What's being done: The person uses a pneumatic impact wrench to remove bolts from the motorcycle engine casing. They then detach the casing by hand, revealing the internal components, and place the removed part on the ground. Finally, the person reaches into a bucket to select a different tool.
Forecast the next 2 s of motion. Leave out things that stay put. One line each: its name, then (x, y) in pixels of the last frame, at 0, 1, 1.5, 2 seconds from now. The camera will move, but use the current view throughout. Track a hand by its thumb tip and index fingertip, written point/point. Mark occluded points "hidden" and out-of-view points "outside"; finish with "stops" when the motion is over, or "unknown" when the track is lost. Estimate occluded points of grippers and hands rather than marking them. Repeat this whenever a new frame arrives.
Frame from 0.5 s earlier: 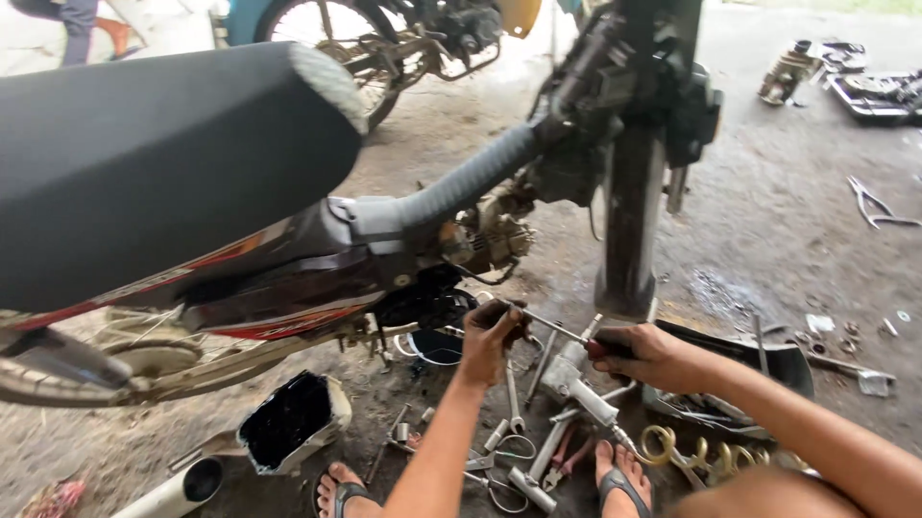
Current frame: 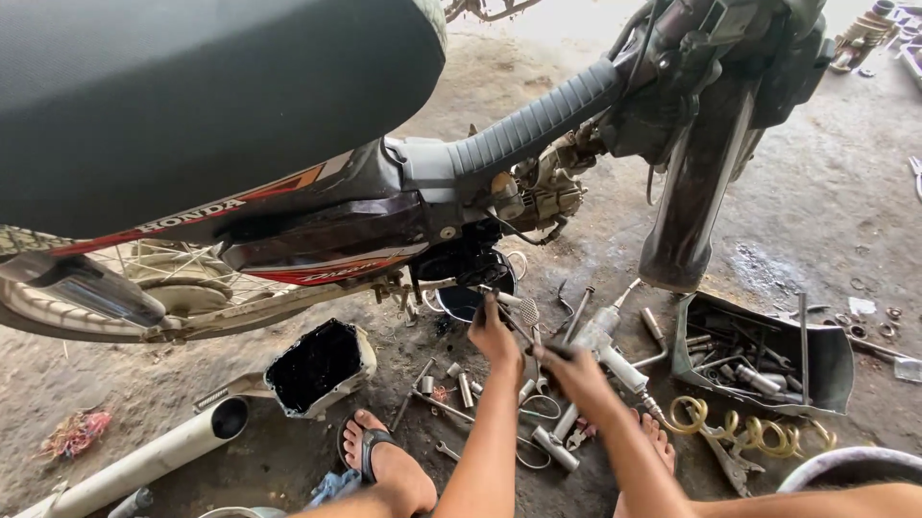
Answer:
left hand: (485, 300)/(492, 294) (512, 304)/(504, 293) stops
right hand: (539, 352)/(535, 348) (539, 368)/(528, 356) (542, 363)/(529, 359) (540, 365)/(529, 367)

